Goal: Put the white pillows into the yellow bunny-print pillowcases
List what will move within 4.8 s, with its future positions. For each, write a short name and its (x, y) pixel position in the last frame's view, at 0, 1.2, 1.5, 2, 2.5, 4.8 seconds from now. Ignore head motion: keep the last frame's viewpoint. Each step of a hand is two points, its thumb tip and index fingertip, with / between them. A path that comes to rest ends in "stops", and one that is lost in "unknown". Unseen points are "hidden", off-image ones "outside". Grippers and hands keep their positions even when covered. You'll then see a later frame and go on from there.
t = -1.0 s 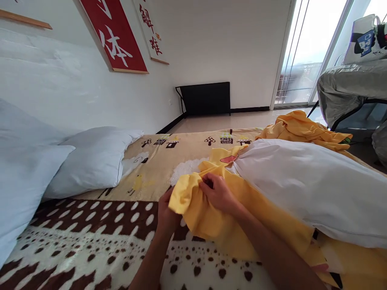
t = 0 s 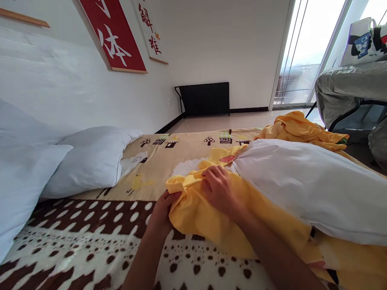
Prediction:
yellow bunny-print pillowcase: (242, 214) (235, 215) (235, 213) (226, 216) (226, 218) (237, 216)
left hand: (183, 193)/(184, 189) (167, 191)/(173, 183) (167, 193)/(174, 185) unknown
right hand: (206, 180)/(203, 180) (226, 164)/(235, 166) (231, 165)/(230, 160) (172, 188)/(173, 189) (175, 188)/(178, 188) (174, 192)/(177, 193)

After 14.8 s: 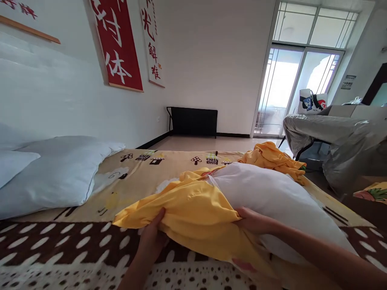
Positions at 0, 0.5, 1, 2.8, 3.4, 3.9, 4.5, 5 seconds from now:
yellow bunny-print pillowcase: (197, 216) (196, 220) (195, 224) (207, 232) (216, 236) (211, 238) (197, 245) (193, 238)
white pillow with dark trim: (269, 203) (276, 208) (278, 214) (283, 216) (286, 224) (284, 219) (279, 219) (280, 219)
left hand: (168, 211)/(167, 207) (187, 239)/(185, 234) (224, 227)/(220, 221) unknown
right hand: (232, 227)/(229, 234) (229, 219)/(223, 223) (227, 228)/(229, 236) (226, 192)/(229, 191) (240, 204)/(239, 200) (273, 242)/(261, 232) (265, 254)/(262, 250) (254, 238)/(246, 239)

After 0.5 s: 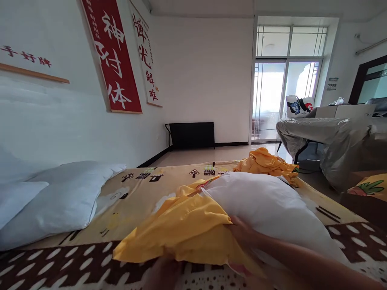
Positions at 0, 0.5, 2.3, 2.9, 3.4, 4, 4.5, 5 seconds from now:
yellow bunny-print pillowcase: (190, 230) (189, 233) (202, 242) (208, 243) (203, 245) (190, 252) (186, 247) (188, 250)
white pillow with dark trim: (263, 211) (265, 217) (273, 218) (274, 225) (270, 221) (262, 220) (263, 220) (267, 223)
left hand: (183, 249)/(182, 245) (217, 235)/(214, 229) unknown
right hand: (219, 225)/(214, 230) (218, 234)/(221, 242) (219, 201)/(222, 199) (229, 210)/(229, 207) (255, 242)/(247, 234) (246, 252)/(247, 250) (236, 239)/(232, 241) (234, 225)/(228, 209)

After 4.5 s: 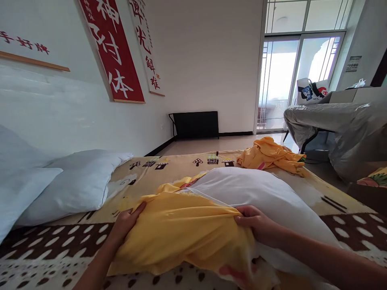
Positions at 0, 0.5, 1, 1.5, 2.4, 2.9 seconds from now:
yellow bunny-print pillowcase: (187, 230) (189, 232) (189, 203) (189, 174) (207, 187) (206, 197)
white pillow with dark trim: (263, 208) (268, 210) (263, 221) (266, 155) (266, 191) (267, 204)
right hand: (235, 225)/(231, 227) (233, 211)/(228, 196) (231, 182)/(236, 180) (267, 120)/(267, 118) (266, 175)/(264, 176) (242, 194)/(230, 185)

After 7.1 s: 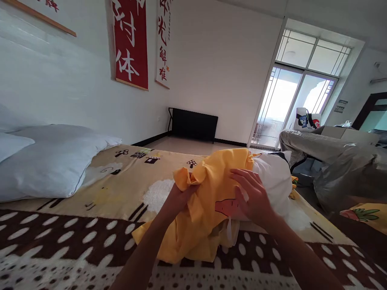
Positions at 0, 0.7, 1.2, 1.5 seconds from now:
yellow bunny-print pillowcase: (209, 197) (199, 203) (199, 205) (199, 206)
white pillow with dark trim: (266, 181) (269, 186) stops
left hand: (201, 183)/(199, 178) (161, 173)/(180, 170) (167, 181)/(181, 186) (192, 206)/(201, 177)
right hand: (241, 186)/(229, 176) (210, 165)/(209, 169) stops

